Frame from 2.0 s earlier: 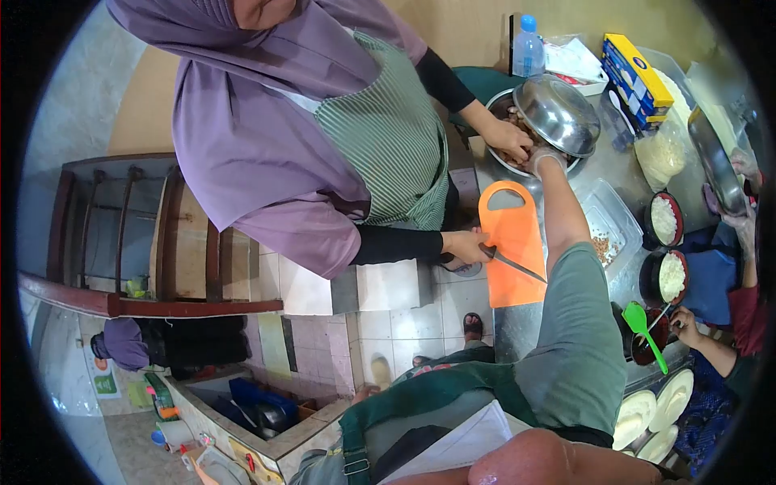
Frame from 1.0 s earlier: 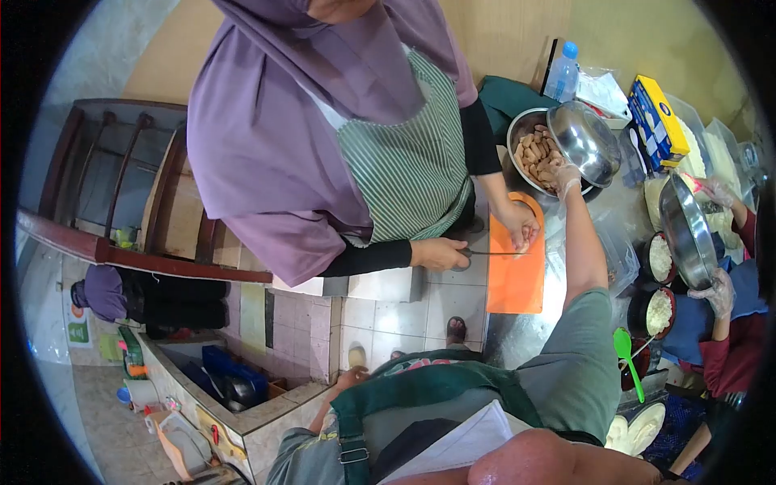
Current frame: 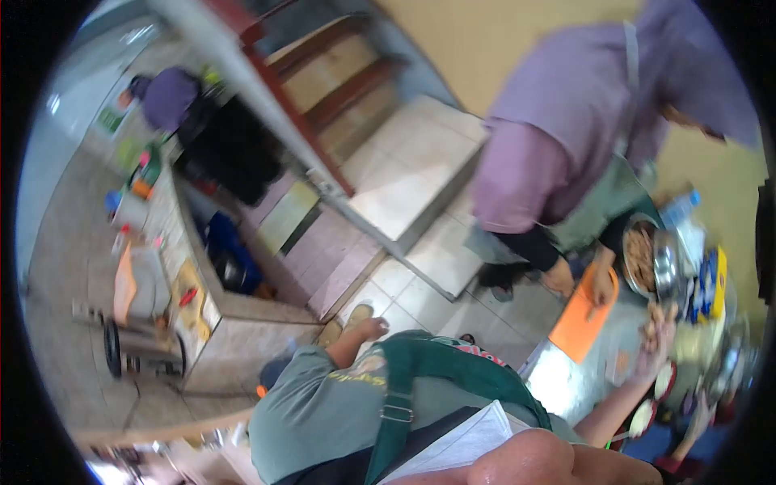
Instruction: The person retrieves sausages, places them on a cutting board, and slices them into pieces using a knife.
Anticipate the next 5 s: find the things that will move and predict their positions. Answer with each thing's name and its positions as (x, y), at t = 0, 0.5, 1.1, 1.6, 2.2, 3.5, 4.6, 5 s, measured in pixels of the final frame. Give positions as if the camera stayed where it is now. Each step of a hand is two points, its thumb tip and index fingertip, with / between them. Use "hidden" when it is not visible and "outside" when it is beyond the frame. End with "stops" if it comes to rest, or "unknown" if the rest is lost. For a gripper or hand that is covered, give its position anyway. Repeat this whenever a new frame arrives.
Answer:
red utility knife: hidden (188, 297) (188, 297) (188, 297) (188, 297) (185, 303) (175, 258) (177, 268)
handful of sausages: (656, 325) (354, 290) (217, 249) (187, 272) (181, 277) (177, 291) stops
short sausage piece: hidden hidden hidden hidden hidden hidden (183, 286) (191, 307)
left hand: (387, 332)/(385, 326) (309, 356)/(309, 354) (332, 388)/(335, 392) (341, 373)/(343, 375) (316, 384)/(318, 387) (189, 292)/(183, 306) (186, 285)/(182, 290) (194, 302)/(192, 309)
right hand: (661, 321)/(672, 301) (353, 293)/(366, 283) (216, 246)/(212, 239) (181, 272)/(179, 266) (176, 279)/(175, 277) (177, 280)/(172, 283) (172, 246)/(175, 263) (174, 253)/(181, 265)

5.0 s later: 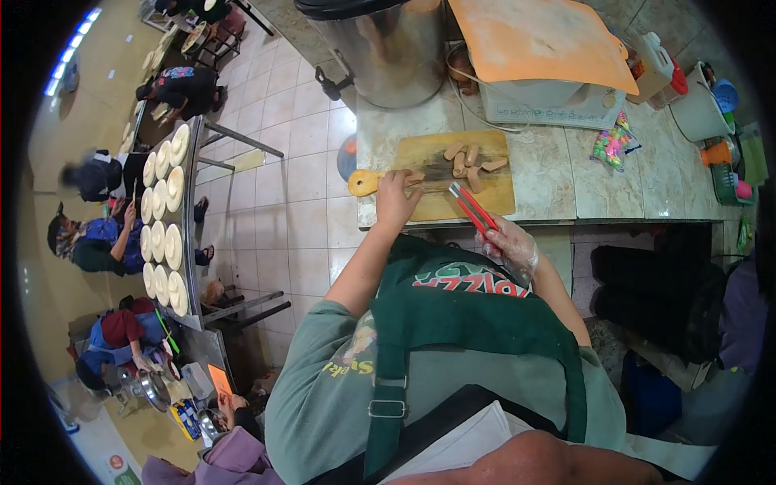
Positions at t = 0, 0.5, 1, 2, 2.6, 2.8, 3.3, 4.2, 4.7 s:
red utility knife: (475, 209) (466, 199) (460, 195) (438, 176) (454, 197) (444, 182) (435, 178) stops
left hand: (417, 189)/(411, 177) (410, 190)/(403, 181) (424, 184)/(414, 181) stops
right hand: (488, 234)/(476, 218) (479, 212)/(472, 220) (462, 219)/(459, 204) (447, 199)/(445, 173) (466, 225)/(463, 196) (454, 207)/(452, 179) (446, 200)/(442, 172) (451, 206)/(447, 177) (449, 207)/(443, 181)

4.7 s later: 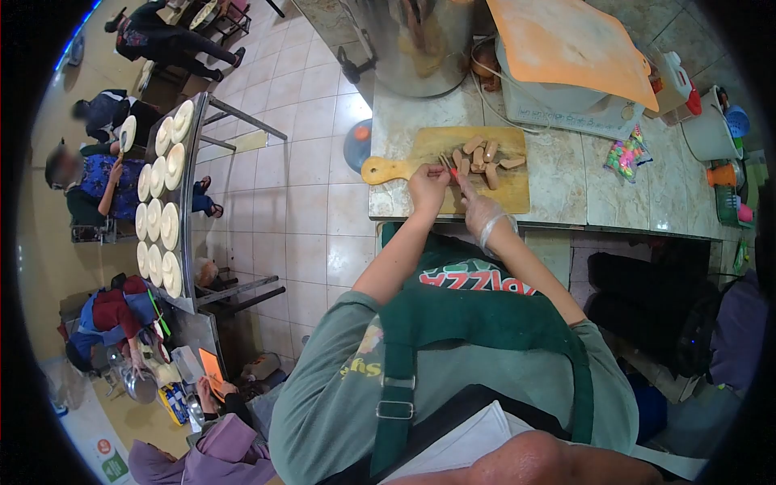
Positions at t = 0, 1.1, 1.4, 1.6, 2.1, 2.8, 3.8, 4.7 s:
red utility knife: (453, 173) (463, 203) (472, 188) (464, 182) (454, 176) (455, 183) (448, 175) (446, 173)
short sausage piece: (445, 165) (465, 165) stops
short sausage piece: hidden (457, 136) (433, 156) (436, 162) stops
left hand: (446, 173)/(441, 170) (466, 150)/(458, 129) (431, 163)/(421, 151) (437, 171)/(428, 163) (436, 169)/(426, 157) (433, 170)/(424, 162) stops
right hand: (466, 202)/(462, 175) (471, 230)/(468, 201) (473, 212)/(473, 186) (469, 206)/(470, 179) (461, 202)/(462, 174) (462, 204)/(461, 177) (457, 196)/(453, 167) (458, 198)/(455, 169)

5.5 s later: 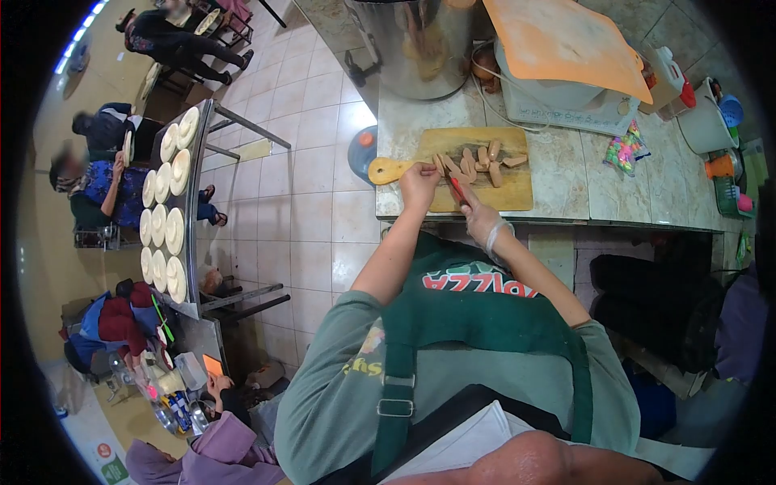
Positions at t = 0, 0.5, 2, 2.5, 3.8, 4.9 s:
red utility knife: (457, 187) (499, 206) (448, 154) (443, 159) stops
bunch of sausage slices: (451, 166) (451, 165) (362, 184) (237, 300) (206, 362) (195, 360)
left hand: (439, 173)/(432, 170) (461, 176)/(440, 152) (372, 178)/(366, 176) (239, 292)/(241, 292) (207, 357)/(210, 361) (200, 352)/(198, 359)
right hand: (466, 208)/(463, 184) (510, 219)/(506, 197) (472, 183)/(453, 154) (331, 198)/(314, 182) (182, 261)/(177, 261) (183, 280)/(180, 278)

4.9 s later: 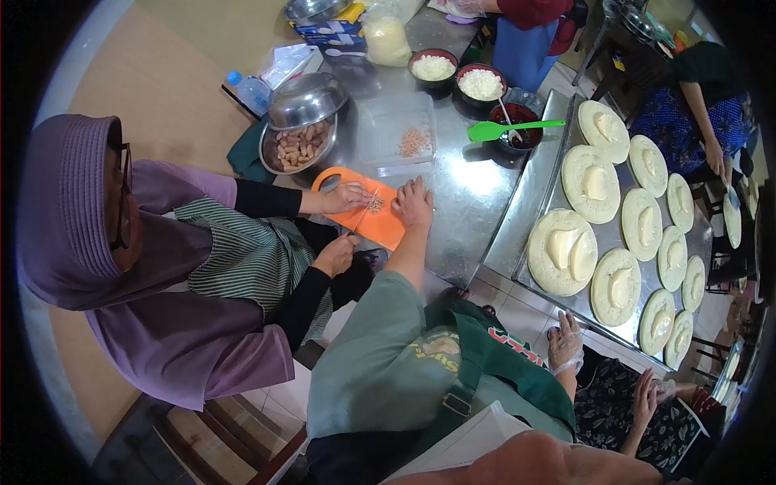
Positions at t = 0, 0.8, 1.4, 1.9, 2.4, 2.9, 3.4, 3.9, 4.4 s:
bunch of sausage slices: (418, 183) (434, 204) hidden hidden hidden hidden hidden hidden hidden
left hand: (430, 193)/(418, 177) (487, 305)/(495, 301) (478, 427)/(485, 426) outside outside outside outside outside outside
right hand: (554, 331)/(562, 313) (539, 357)/(550, 342) outside/(484, 483) outside outside outside outside outside outside

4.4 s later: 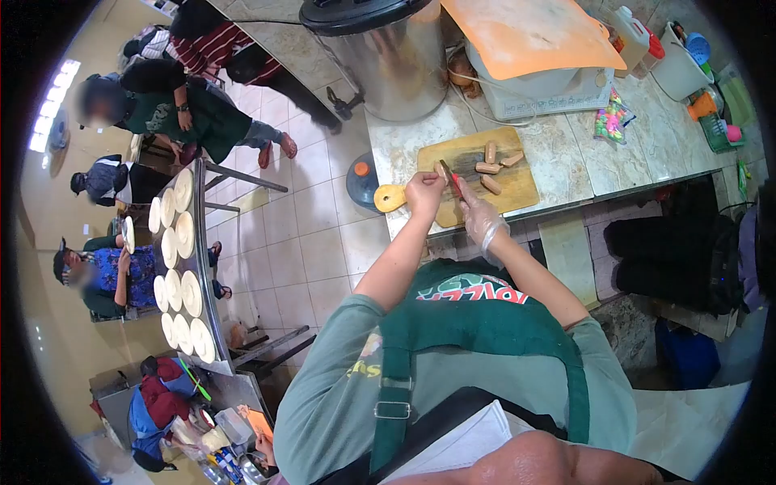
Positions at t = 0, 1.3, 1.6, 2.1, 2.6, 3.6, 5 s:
red utility knife: (451, 179) (448, 176) (454, 193) (453, 185) (441, 174) (485, 210) (478, 195)
short sausage piece: (440, 173) (440, 170) (440, 172) (439, 172) (435, 171) (448, 177) (461, 170)
left hand: (441, 178)/(435, 179) (442, 179)/(437, 181) (440, 181)/(437, 181) (439, 180)/(436, 181) (439, 182)/(436, 182) (446, 178)/(441, 170) (440, 194)/(427, 193)
right hand: (465, 205)/(461, 178) (457, 202)/(452, 175) (462, 215)/(459, 189) (464, 213)/(460, 185) (454, 202)/(449, 177) (495, 232)/(493, 206) (494, 215)/(483, 191)

